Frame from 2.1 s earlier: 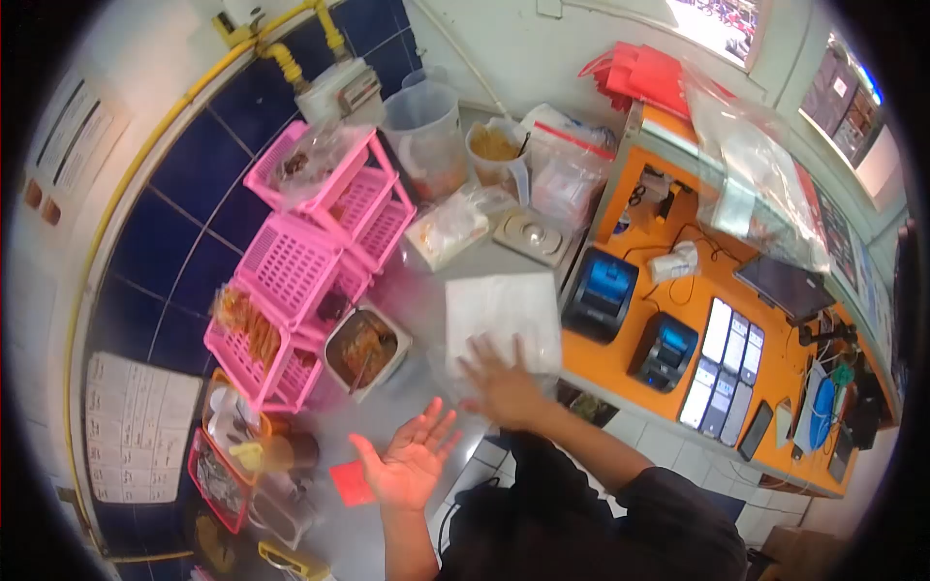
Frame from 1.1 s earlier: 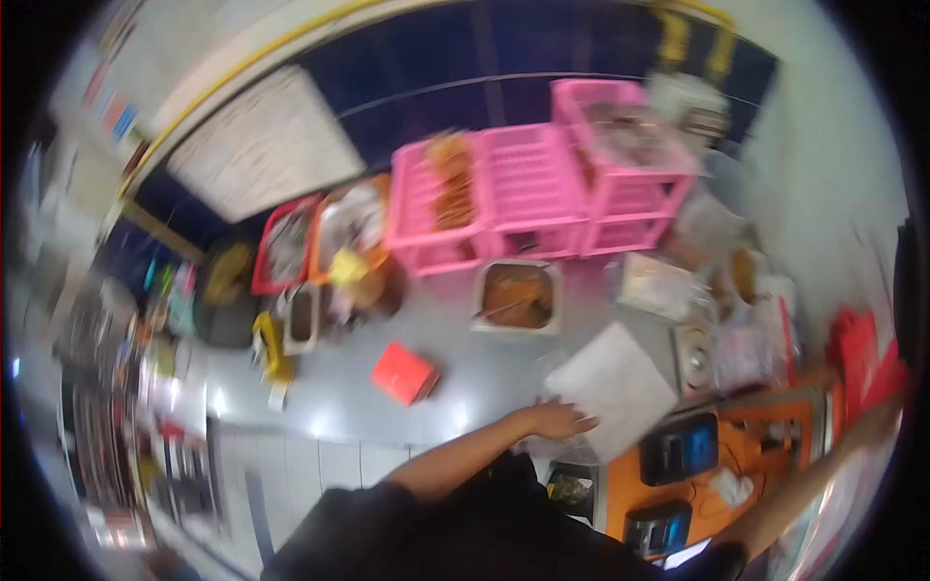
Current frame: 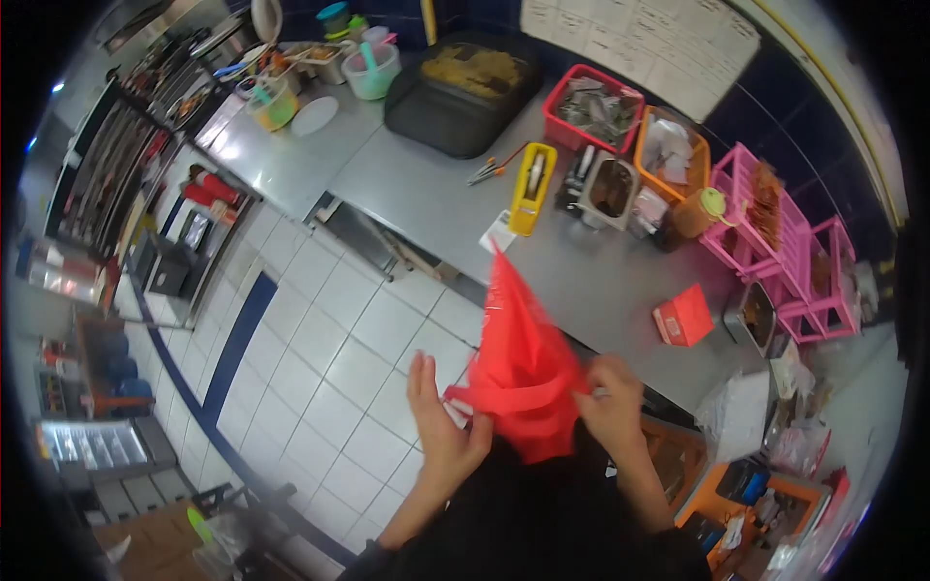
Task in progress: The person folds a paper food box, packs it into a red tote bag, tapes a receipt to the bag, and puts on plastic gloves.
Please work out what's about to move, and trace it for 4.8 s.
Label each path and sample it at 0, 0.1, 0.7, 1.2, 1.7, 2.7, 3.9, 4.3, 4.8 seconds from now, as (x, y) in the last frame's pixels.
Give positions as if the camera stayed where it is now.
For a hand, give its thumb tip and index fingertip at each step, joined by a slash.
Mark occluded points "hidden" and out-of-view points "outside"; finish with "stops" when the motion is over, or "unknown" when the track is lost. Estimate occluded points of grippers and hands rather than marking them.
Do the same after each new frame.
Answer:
red tote bag: (520, 370) (506, 360) (452, 298) (405, 297) (444, 242) (532, 358) (632, 360) (592, 333) (493, 354)
small clear plastic packet: hidden hidden hidden (586, 88) (553, 239) hidden hidden hidden hidden
left hand: (483, 401)/(436, 359) (491, 404)/(463, 347) (375, 316)/(370, 305) (351, 330)/(341, 333) (406, 277)/(397, 277) (493, 346)/(501, 348) (602, 402)/(583, 325) (515, 315)/(508, 299) (462, 366)/(455, 345)
right hand: (576, 388)/(580, 374) (547, 397)/(549, 387) (565, 178)/(557, 170) (589, 88)/(583, 83) (532, 175)/(514, 188) (546, 387)/(542, 347) (567, 355)/(556, 324) (705, 366)/(701, 337) (681, 325)/(700, 279)

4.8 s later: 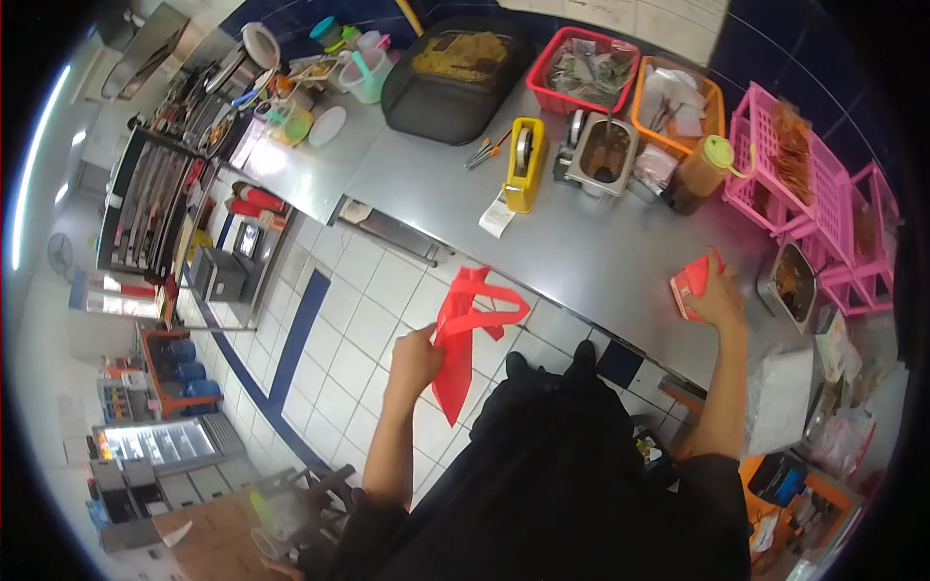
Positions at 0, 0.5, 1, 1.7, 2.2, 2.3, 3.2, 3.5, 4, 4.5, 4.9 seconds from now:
red tote bag: (462, 337) (417, 376) (409, 347) (420, 355) (523, 298) (574, 305) (706, 350) (710, 344) (685, 313) (699, 298) (721, 278)
red paper food box: (693, 288) (695, 287) (609, 280) (484, 361) hidden hidden hidden hidden hidden hidden hidden
left hand: (439, 349)/(435, 329) (377, 387)/(374, 380) (412, 356)/(413, 365) (419, 350)/(434, 337) (540, 411)/(548, 372) (554, 402)/(560, 366) (663, 324)/(681, 305) (663, 319)/(683, 305) (653, 278)/(655, 270) (655, 263)/(644, 243) (731, 288)/(727, 294)
right hand: (688, 300)/(709, 245) (690, 297)/(710, 246) (603, 300)/(633, 241) (478, 399)/(467, 334) (536, 337)/(544, 311) (570, 326)/(580, 303) (701, 354)/(716, 328) (705, 337)/(711, 321) (661, 307)/(650, 296) (741, 348)/(771, 314) (735, 318)/(751, 270)

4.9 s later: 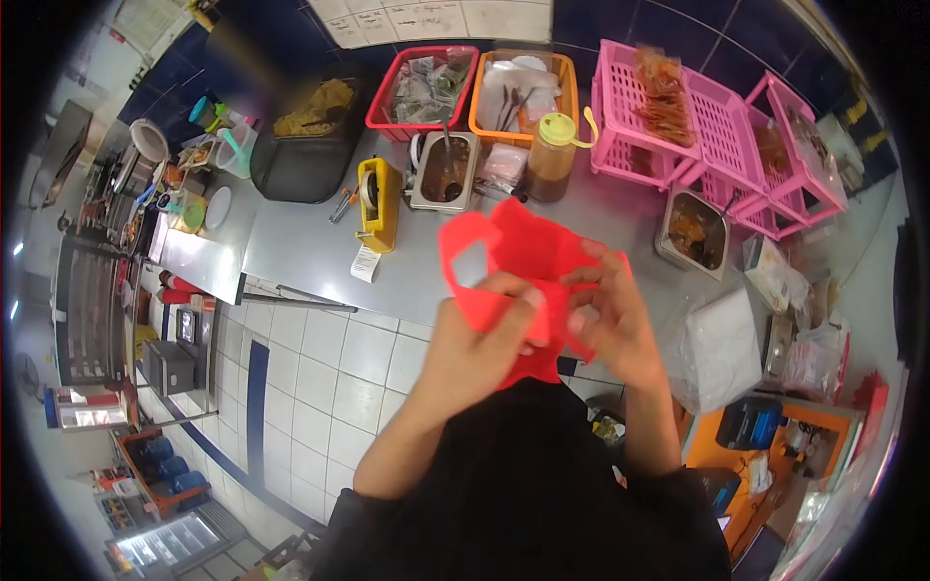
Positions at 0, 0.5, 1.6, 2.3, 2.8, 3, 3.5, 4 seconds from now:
red tote bag: (530, 283) (526, 281) (534, 281) (530, 285) (500, 302) (468, 321) (468, 382) (463, 315)
left hand: (528, 297)/(535, 301) (491, 358)/(477, 254) (562, 284)/(555, 253) (545, 361)/(551, 329) (466, 365)/(451, 290) (424, 362)/(445, 300) (453, 316)/(487, 331) (429, 352)/(433, 313)
right hand: (571, 317)/(585, 256) (544, 334)/(570, 326) (516, 322)/(546, 264) (519, 287)/(540, 260) (561, 274)/(517, 245) (494, 291)/(484, 242) (447, 380)/(429, 339) (408, 347)/(405, 307)

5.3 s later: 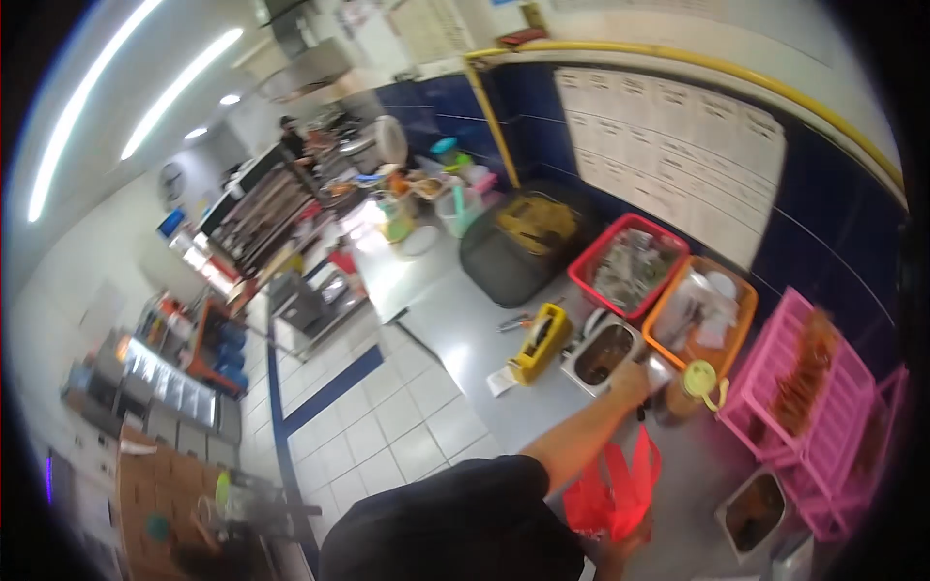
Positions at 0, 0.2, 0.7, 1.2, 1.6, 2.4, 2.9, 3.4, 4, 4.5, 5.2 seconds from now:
red tote bag: (607, 497) (613, 497) (618, 502) (625, 518) (616, 523) (628, 519) (631, 526) stops
thin cable tie: hidden hidden hidden hidden (616, 511) (603, 524) (601, 535) (607, 532) stops
left hand: (639, 383)/(636, 381) (642, 383)/(641, 382) (641, 408)/(639, 398) (598, 508)/(609, 500) (602, 503)/(605, 509) (604, 518)/(602, 523) (605, 527)/(601, 532) (614, 517)/(610, 525) (606, 521)/(606, 526) stops
right hand: (611, 516)/(635, 501) (613, 515)/(630, 499) (623, 509)/(639, 498) (610, 523)/(627, 510) (599, 527)/(610, 521) (622, 526)/(627, 520) (621, 530)/(621, 526) (622, 533)/(625, 529) (617, 529)/(618, 525) stops

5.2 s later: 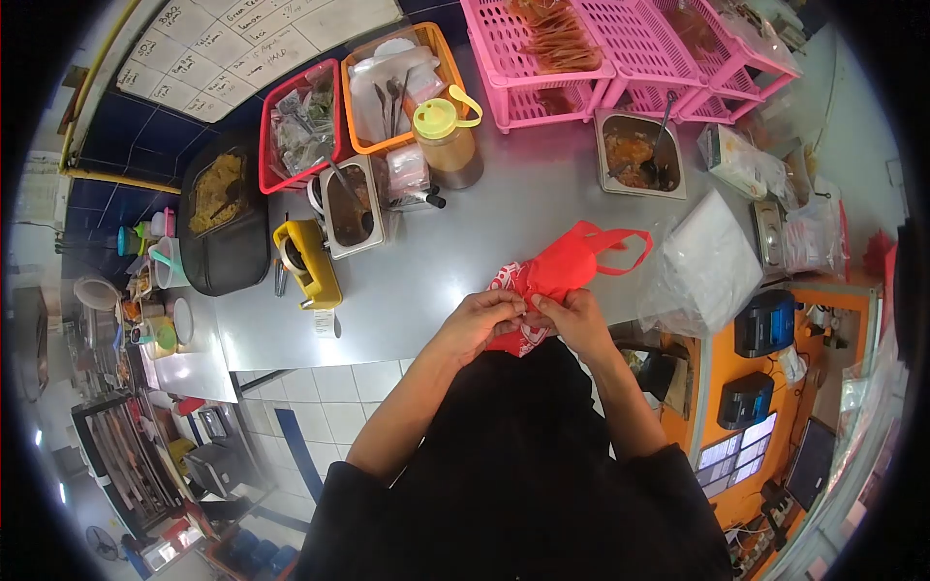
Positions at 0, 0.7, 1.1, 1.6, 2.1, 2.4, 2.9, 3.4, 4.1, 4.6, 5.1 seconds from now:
red tote bag: (549, 280) (549, 283) (549, 282) (552, 278) (537, 276) (541, 278) (529, 273) (513, 273) (499, 292) (509, 281) (514, 269)
white paper receipt: (325, 322) (325, 322) (325, 322) (325, 322) (325, 322) (325, 322) (325, 322) (325, 322) (312, 329) (511, 304) (525, 281)
left hand: (516, 304)/(520, 302) (520, 308)/(525, 306) (520, 308)/(526, 307) (521, 302)/(521, 298) (518, 317)/(512, 311) (503, 290)/(497, 279) (494, 295)/(485, 284) (489, 324)/(487, 312) (303, 338)/(304, 338) (495, 314)/(505, 293) (516, 285)/(506, 242)
right hand: (537, 296)/(530, 301) (537, 297)/(530, 300) (537, 295)/(530, 299) (539, 292)/(532, 296) (529, 299)/(533, 300) (528, 299)/(529, 290) (522, 280)/(521, 281) (511, 278)/(515, 269) (529, 275)/(559, 256) (543, 250)/(536, 255) (560, 255)/(542, 254)

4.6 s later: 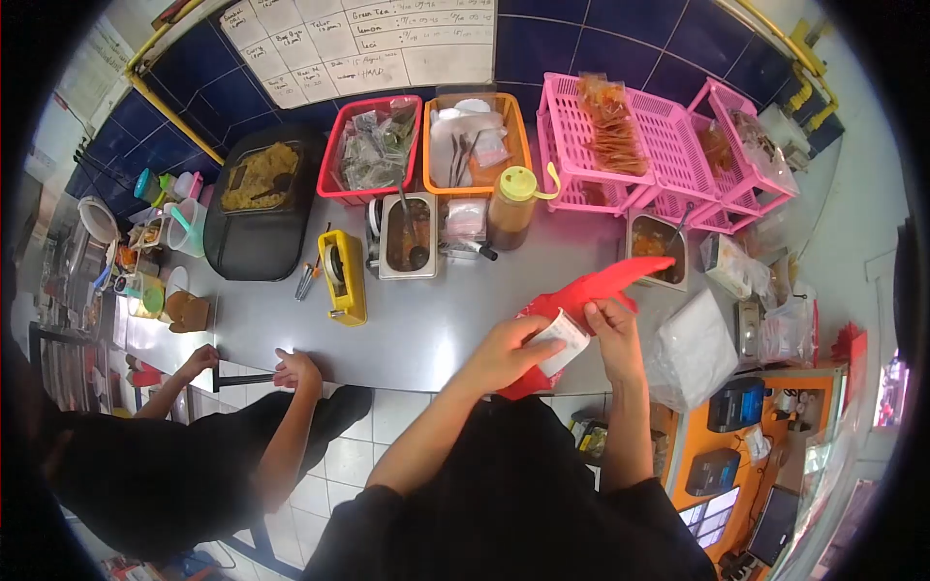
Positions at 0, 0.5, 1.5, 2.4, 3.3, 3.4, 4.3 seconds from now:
red tote bag: (555, 327) (561, 318) (547, 331) (592, 336) (599, 347) stops
white paper receipt: (561, 343) (567, 329) (557, 333) (584, 339) (599, 347) (599, 349) (599, 359)
small metal stapler: (305, 280) (305, 280) (291, 292) (587, 308) (602, 324) (602, 328) hidden
left hand: (550, 348)/(557, 333) (561, 331)/(556, 296) (304, 295)/(299, 294) (570, 331)/(616, 291) (590, 337)/(617, 312) (588, 335)/(611, 315) (597, 345)/(608, 330)
right hand: (589, 306)/(579, 311) (601, 311)/(584, 310) (569, 327)/(571, 318) (587, 330)/(595, 319) (606, 335)/(612, 330) (604, 338)/(612, 333) (604, 349)/(615, 348)

